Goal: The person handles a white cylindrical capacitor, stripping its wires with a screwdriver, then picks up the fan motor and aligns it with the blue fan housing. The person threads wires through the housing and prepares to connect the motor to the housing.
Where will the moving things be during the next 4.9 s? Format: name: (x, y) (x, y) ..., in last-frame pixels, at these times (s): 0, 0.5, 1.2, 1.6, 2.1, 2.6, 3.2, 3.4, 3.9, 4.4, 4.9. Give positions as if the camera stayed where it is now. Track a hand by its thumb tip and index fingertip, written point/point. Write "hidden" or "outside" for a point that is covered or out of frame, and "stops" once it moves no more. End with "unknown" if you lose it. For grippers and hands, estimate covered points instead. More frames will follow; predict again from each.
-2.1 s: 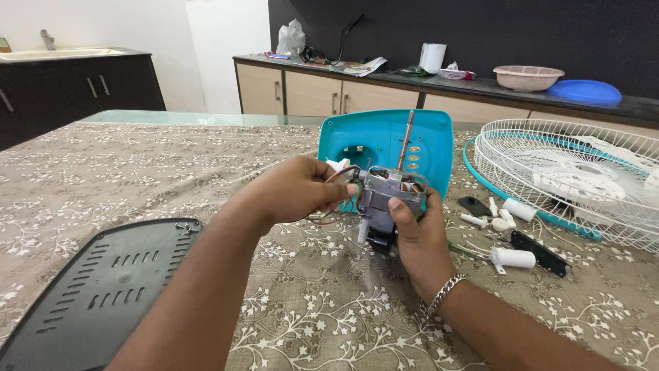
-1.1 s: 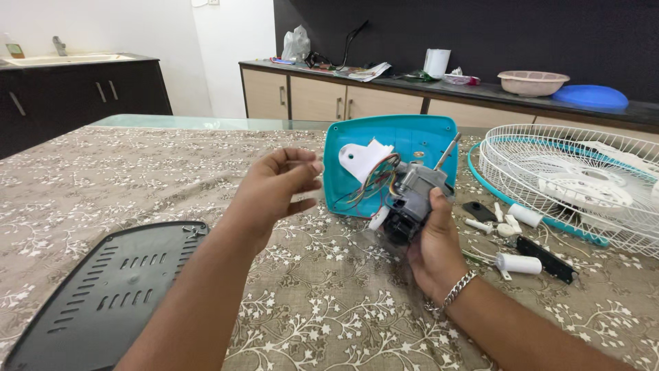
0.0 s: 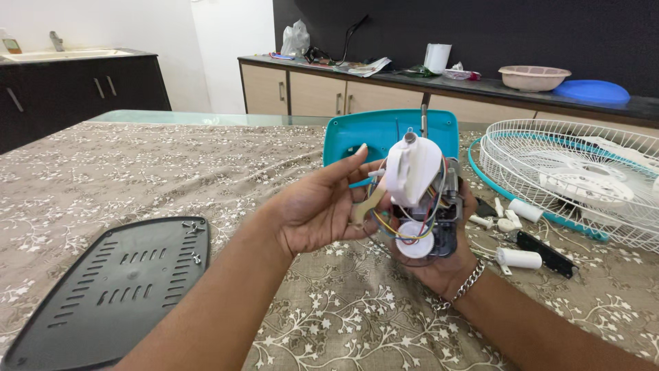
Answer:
grey metal fan motor: (427, 201) (428, 210) (427, 202) (428, 198) (431, 190) (413, 189) (400, 194) (400, 193) (387, 196) (375, 200) (401, 194)
bundle of coloured motor wires: (396, 222) (336, 211) (352, 209) (350, 177) (313, 191) (363, 226) (347, 210) (343, 210) (298, 179) (284, 141) (270, 107)
left hand: (362, 150)/(391, 170) (321, 153)/(332, 152) (362, 178)/(380, 174) (347, 155)/(350, 173) (260, 101)/(277, 123) (391, 184)/(355, 179) (347, 196)/(347, 210) (351, 197)/(350, 213) (303, 172)/(292, 174) (287, 114)/(291, 136) (213, 78)/(247, 101)
right hand: (467, 173)/(399, 177) (484, 197)/(393, 180) (475, 188)/(395, 181) (475, 183)/(400, 181) (479, 178)/(410, 179) (454, 184)/(399, 180) (399, 199)/(429, 171) (391, 201)/(431, 169) (379, 213)/(414, 170) (370, 223)/(400, 171) (408, 196)/(429, 170)

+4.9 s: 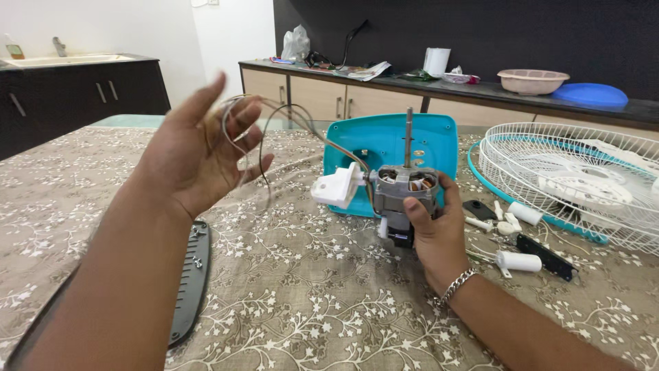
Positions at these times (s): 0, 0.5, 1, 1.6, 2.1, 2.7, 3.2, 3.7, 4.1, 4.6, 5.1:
grey metal fan motor: (403, 197) (384, 218) (400, 188) (358, 134) (272, 152) (246, 158) (256, 160) (256, 157) (295, 162) stops
blue plastic fan housing: (390, 158) (390, 158) (390, 158) (390, 158) (390, 158) (390, 158) (390, 158) (390, 158) (390, 158) (377, 161) (381, 179)
bundle of coloured motor wires: (273, 111) (272, 192) (315, 216) (296, 189) (215, 183) (229, 233) (239, 226) (244, 202) (276, 203) (292, 196) (263, 209)
left hand: (217, 83)/(250, 105) (278, 188)/(249, 168) (325, 259)/(326, 192) (307, 200)/(295, 226) (231, 169)/(249, 181) (264, 206)/(262, 221) (264, 199)/(268, 206) (257, 173)/(264, 179) (278, 151)/(289, 149) (296, 129)/(300, 133) (281, 138)/(274, 156)
right hand: (409, 200)/(430, 173) (435, 196)/(371, 195) (458, 172)/(373, 171) (365, 122)/(387, 109) (269, 150)/(310, 134) (246, 147)/(283, 138) (251, 150)/(291, 136) (255, 163)/(290, 134) (322, 210)/(332, 186) (356, 215)/(352, 208) (374, 257)/(366, 243)

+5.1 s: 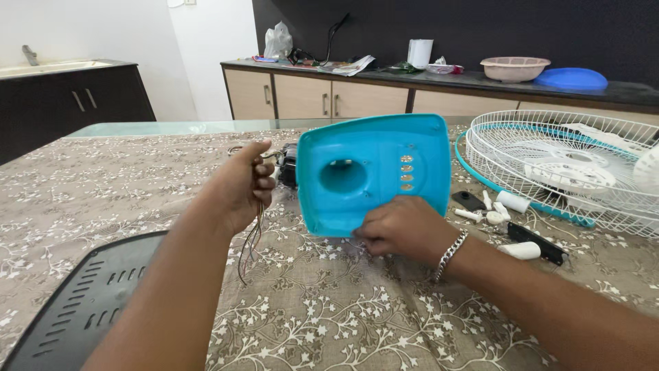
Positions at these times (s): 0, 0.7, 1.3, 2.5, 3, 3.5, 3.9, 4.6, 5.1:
blue plastic fan housing: (373, 173) (413, 185) (373, 127) (355, 149) stops
bundle of coloured motor wires: (256, 211) (303, 218) (268, 179) (286, 225) (278, 226) (281, 233) (284, 226) (288, 221) (341, 173)
left hand: (270, 139)/(264, 157) (302, 170)/(317, 181) (268, 164)/(273, 180) outside/(244, 7) unknown
right hand: (371, 251)/(362, 238) (339, 190)/(358, 171) (417, 63)/(399, 64) (310, 237)/(292, 221) (293, 240)/(271, 237) (296, 269)/(287, 256) (304, 273)/(293, 258) (302, 247)/(298, 248) (361, 159)/(351, 164)

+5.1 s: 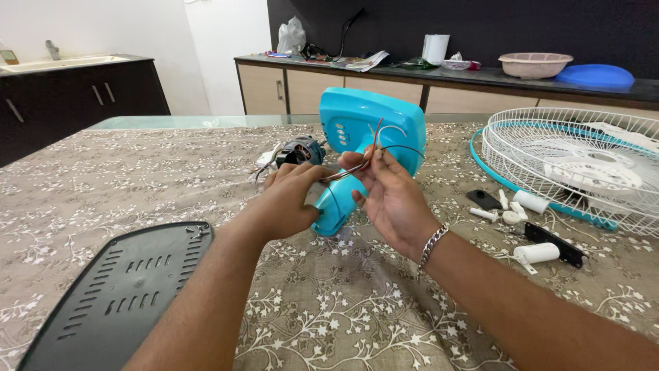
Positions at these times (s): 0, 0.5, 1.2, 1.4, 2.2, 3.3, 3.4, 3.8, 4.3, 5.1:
blue plastic fan housing: (371, 144) (371, 144) (371, 144) (371, 144) (371, 144) (344, 116) (332, 101) (334, 103) (383, 126) (359, 119)
bundle of coloured motor wires: (355, 168) (360, 175) (331, 157) (314, 165) (320, 197) (370, 220) (369, 220) (380, 203) (391, 192) (396, 198)
left hand: (316, 209)/(332, 175) (366, 185)/(358, 184) (351, 103)/(343, 137) (320, 93)/(323, 134) (328, 119)/(324, 144) (365, 161)/(346, 176) (357, 131)/(351, 155) (313, 96)/(365, 107) (331, 119)/(372, 116) (331, 143)/(356, 134)
right hand: (377, 154)/(366, 159) (375, 187)/(363, 165) (309, 191)/(304, 167) (306, 191)/(302, 174) (321, 180)/(310, 191) (388, 183)/(383, 199) (388, 184)/(383, 200) (391, 175)/(374, 178) (398, 170)/(381, 172) (403, 168)/(400, 164)

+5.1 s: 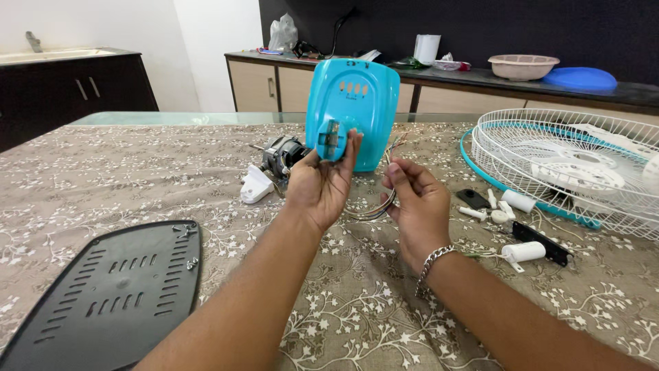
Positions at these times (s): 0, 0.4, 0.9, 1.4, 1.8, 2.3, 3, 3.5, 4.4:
blue plastic fan housing: (350, 117) (349, 119) (351, 119) (350, 120) (338, 119) stops
bundle of coloured motor wires: (387, 198) (384, 196) (376, 199) (370, 198) (369, 202) (377, 201) (360, 193) (359, 192) (367, 195)
left hand: (322, 142)/(347, 133) (317, 137)/(351, 146) (339, 157)/(337, 153) (349, 169)/(337, 164) (336, 168)/(323, 162) (337, 157)/(337, 164) (362, 172)/(361, 177) (353, 167)/(352, 169) (346, 173)/(352, 170)
right hand: (394, 168)/(391, 163) (386, 171)/(385, 165) (374, 178)/(371, 167) (365, 187)/(368, 171) (368, 188)/(362, 170) (380, 185)/(372, 172) (366, 194)/(359, 183) (364, 193)/(357, 187) (373, 189)/(366, 179)

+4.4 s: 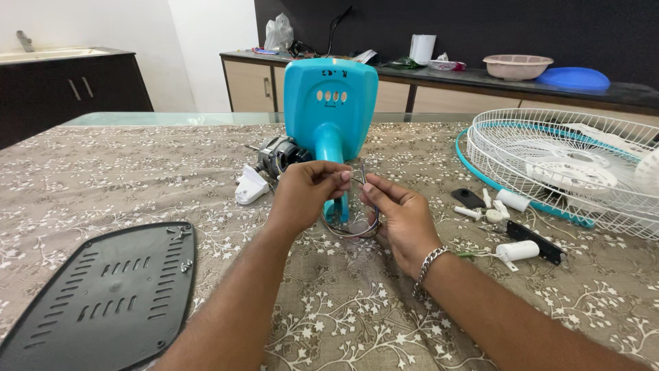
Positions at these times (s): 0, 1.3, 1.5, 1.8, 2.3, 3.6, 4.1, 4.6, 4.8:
blue plastic fan housing: (329, 122) (329, 122) (329, 122) (329, 122) (329, 122) (332, 121) (326, 121) (320, 110) (319, 106)
bundle of coloured motor wires: (364, 196) (351, 214) (352, 214) (350, 215) (352, 203) (360, 215) (352, 225) (361, 234) (361, 235)
left hand: (343, 174)/(348, 171) (343, 203)/(344, 189) (342, 204)/(342, 195) (342, 202)/(344, 198) (339, 183)/(340, 183) (330, 174)/(313, 176) (344, 166)/(337, 182) (354, 151)/(350, 162) (355, 153)/(345, 157)
right hand: (370, 190)/(363, 180) (352, 204)/(344, 194) (354, 206)/(349, 199) (352, 208)/(346, 203) (351, 211)/(348, 183) (360, 195)/(358, 217) (354, 205)/(352, 222) (369, 191)/(370, 198) (367, 191)/(368, 200)

